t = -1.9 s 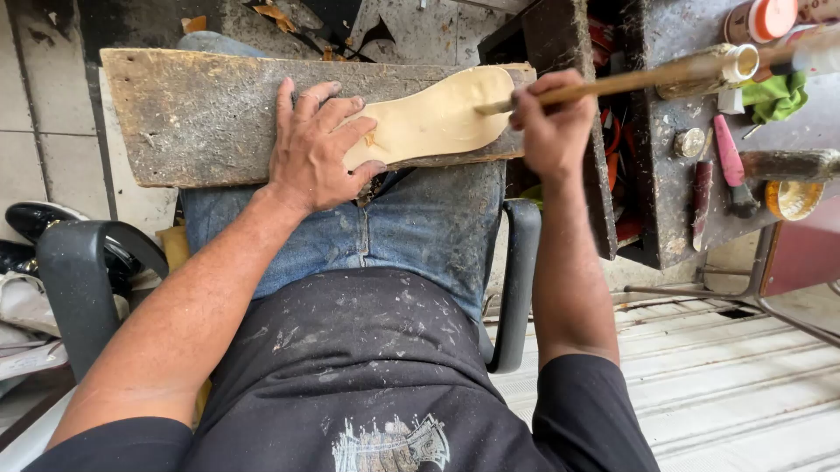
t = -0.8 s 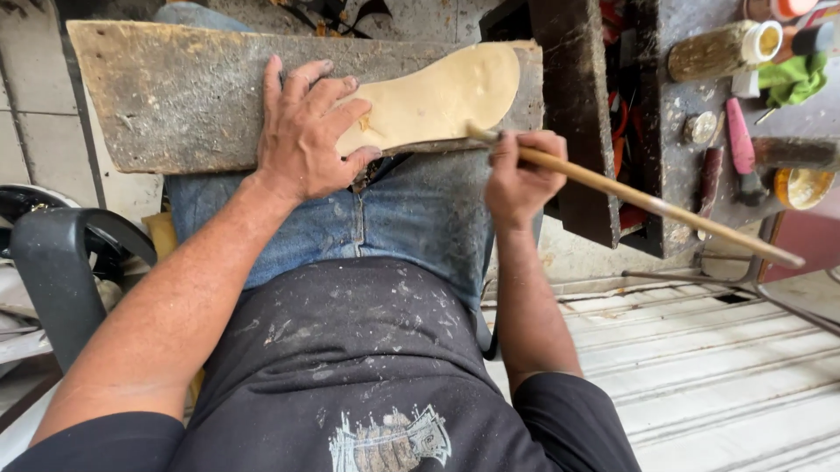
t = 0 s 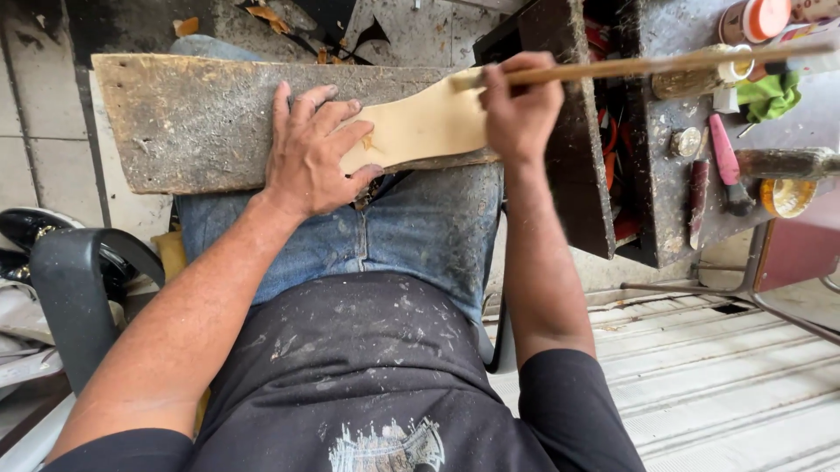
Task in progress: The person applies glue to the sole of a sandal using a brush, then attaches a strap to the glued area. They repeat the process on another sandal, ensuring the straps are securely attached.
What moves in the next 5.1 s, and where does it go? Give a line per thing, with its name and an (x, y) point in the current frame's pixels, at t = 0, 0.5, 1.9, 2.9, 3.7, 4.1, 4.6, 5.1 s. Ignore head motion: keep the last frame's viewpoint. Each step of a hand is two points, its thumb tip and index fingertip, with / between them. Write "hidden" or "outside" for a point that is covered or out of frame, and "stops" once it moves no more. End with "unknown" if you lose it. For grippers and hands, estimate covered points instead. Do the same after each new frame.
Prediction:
long wooden-handled glue brush: (630, 66) (668, 76) (576, 37) (605, 91) (658, 136) (605, 49) (651, 123) outside
left hand: (379, 172)/(367, 126) (378, 172)/(366, 126) (378, 170)/(366, 123) (378, 171)/(368, 126) (376, 172)/(366, 125) (376, 174)/(364, 127) (380, 172)/(367, 126) (395, 192)/(371, 113)
right hand: (488, 64)/(502, 67) (540, 75)/(551, 75) (485, 70)/(499, 65) (488, 126)/(501, 121) (541, 110)/(556, 116) (466, 71)/(482, 75) (541, 94)/(550, 97) (806, 136)/(811, 115)

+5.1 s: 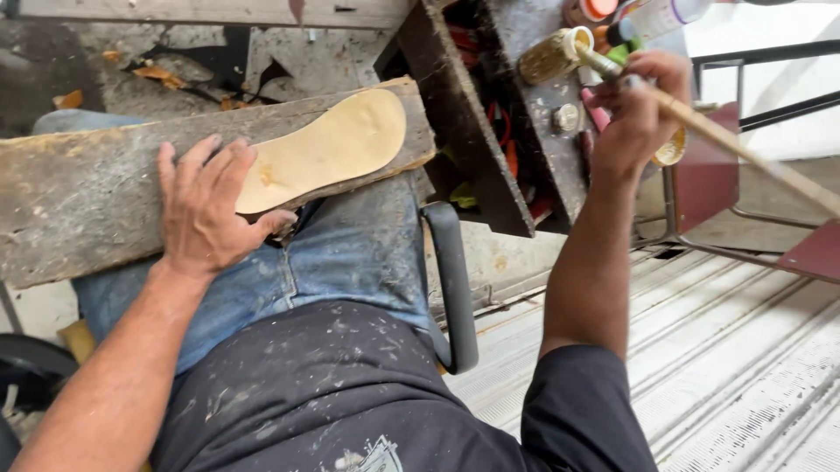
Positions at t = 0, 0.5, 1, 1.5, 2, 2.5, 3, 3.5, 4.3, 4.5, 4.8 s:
long wooden-handled glue brush: (709, 128) (662, 3) (717, 68) (561, 134) (448, 109) (448, 129) (423, 92) (452, 200) (451, 170) (455, 132) (499, 97)
left hand: (296, 222)/(253, 151) (282, 213)/(253, 158) (275, 212)/(245, 166) (275, 216)/(239, 159) (264, 211)/(233, 158) (268, 212)/(235, 164) stops
right hand: (634, 93)/(629, 74) (589, 38)/(598, 25) (656, 53)/(668, 46) (521, 123)/(508, 107) (347, 123)/(358, 124) (332, 125)/(344, 126) (318, 142)/(329, 138) (328, 182)/(341, 184) (313, 178)/(329, 176) (339, 118)/(356, 122) (387, 81)/(401, 92)

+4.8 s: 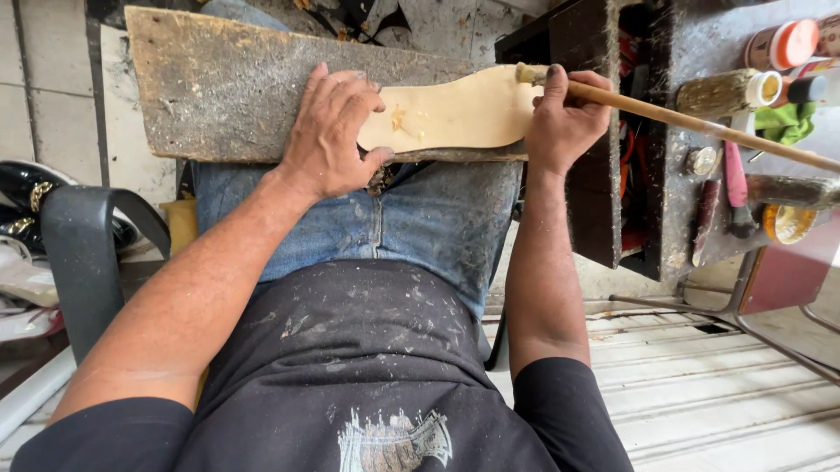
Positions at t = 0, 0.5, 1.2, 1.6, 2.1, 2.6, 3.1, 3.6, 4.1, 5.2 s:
long wooden-handled glue brush: (676, 118) (693, 63) (707, 68) (660, 99) (689, 176) (698, 148) (647, 123) (573, 103) (622, 64) (660, 154)
right hand: (559, 65)/(569, 81) (556, 55)/(571, 60) (566, 73)/(580, 69) (547, 120)/(560, 119) (576, 118)/(587, 130) (574, 100)/(586, 111) (512, 94)/(521, 111) (423, 95)/(441, 101) (488, 73)/(500, 78) (542, 98)/(552, 107)

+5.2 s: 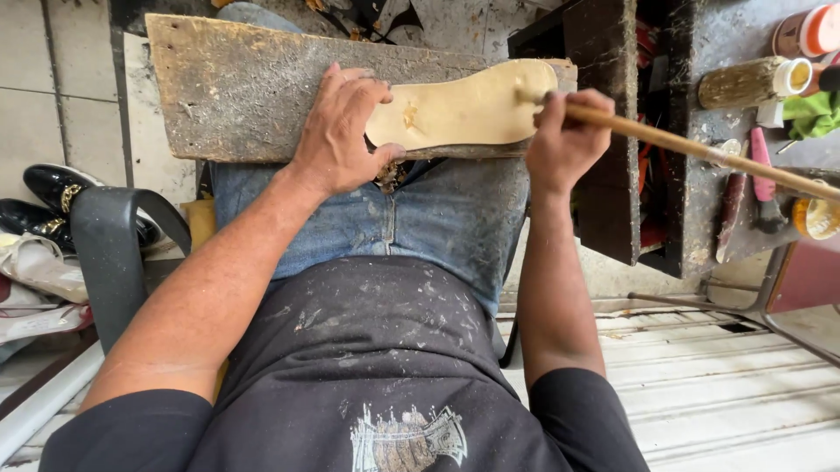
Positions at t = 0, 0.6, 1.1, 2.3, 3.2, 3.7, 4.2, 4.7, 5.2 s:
long wooden-handled glue brush: (682, 144) (727, 65) (735, 75) outside outside outside outside outside (695, 149)
left hand: (401, 153)/(388, 100) (403, 154)/(386, 99) (403, 160)/(386, 103) (402, 157)/(396, 91) (395, 155)/(392, 89) (510, 133)/(520, 42) (749, 150)/(817, 77) (748, 119)/(821, 28) (363, 71)/(366, 46)
right hand: (559, 89)/(569, 98) (589, 36)/(604, 45) (590, 65)/(604, 75) (825, 81)/(833, 69) outside outside outside outside (582, 133)/(598, 130)

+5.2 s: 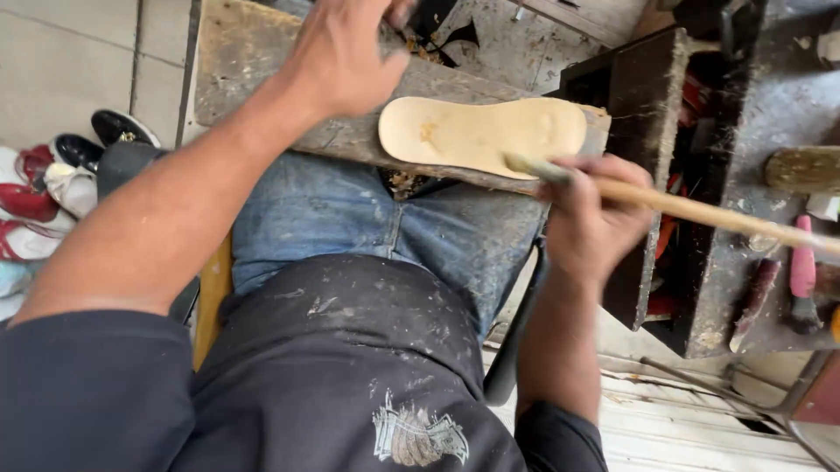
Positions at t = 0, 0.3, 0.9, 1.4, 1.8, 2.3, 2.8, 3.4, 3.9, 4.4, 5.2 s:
long wooden-handled glue brush: (682, 207) (566, 149) (545, 172) (501, 112) (523, 54) (527, 40) (568, 132) (612, 195) (572, 136) (531, 154) (504, 271)
left hand: (371, 65)/(377, 41) (372, 142)/(357, 106) (369, 149)/(355, 90) (361, 143)/(348, 87) (342, 128)/(344, 91) (348, 124)/(353, 97) (367, 143)/(361, 100) (366, 140)/(362, 101) (367, 140)/(356, 93) (350, 121)/(362, 102) (368, 140)/(365, 99)
right hand: (574, 168)/(588, 168) (430, 110)/(443, 113) (412, 104)/(427, 107) (398, 116)/(405, 115) (400, 117)/(408, 115) (396, 106)/(397, 102) (428, 145)/(431, 141) (485, 113)/(495, 120) (422, 88)/(436, 96) (382, 137)/(381, 139) (434, 186)/(429, 202)

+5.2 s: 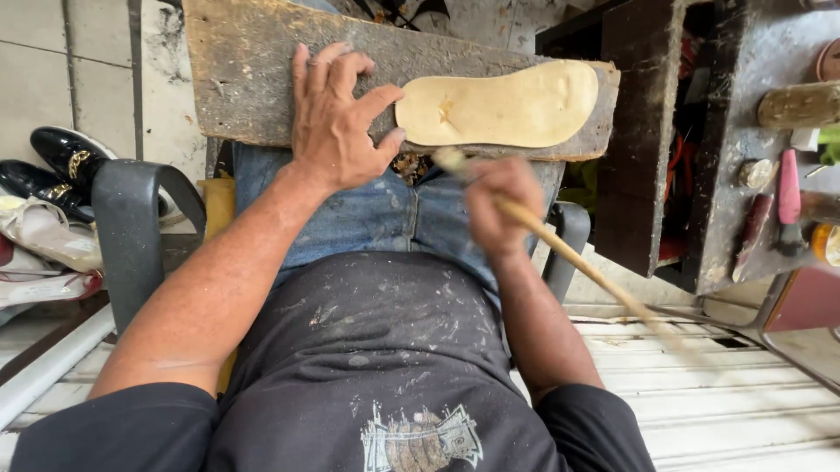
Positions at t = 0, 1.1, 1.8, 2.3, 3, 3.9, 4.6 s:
long wooden-handled glue brush: (564, 250) (519, 201) (562, 107) (572, 199) (587, 235) (628, 230) (600, 64)
left hand: (403, 135)/(397, 94) (378, 123)/(393, 93) (370, 117)/(381, 96) (416, 146)/(406, 80) (413, 145)/(406, 82) (413, 148)/(402, 82) (416, 143)/(373, 54)
right hand: (479, 175)/(479, 191) (421, 141)/(422, 149) (428, 83)/(435, 93) (483, 140)/(492, 140) (473, 174)/(475, 185) (500, 146)/(506, 160) (424, 72)/(444, 71)

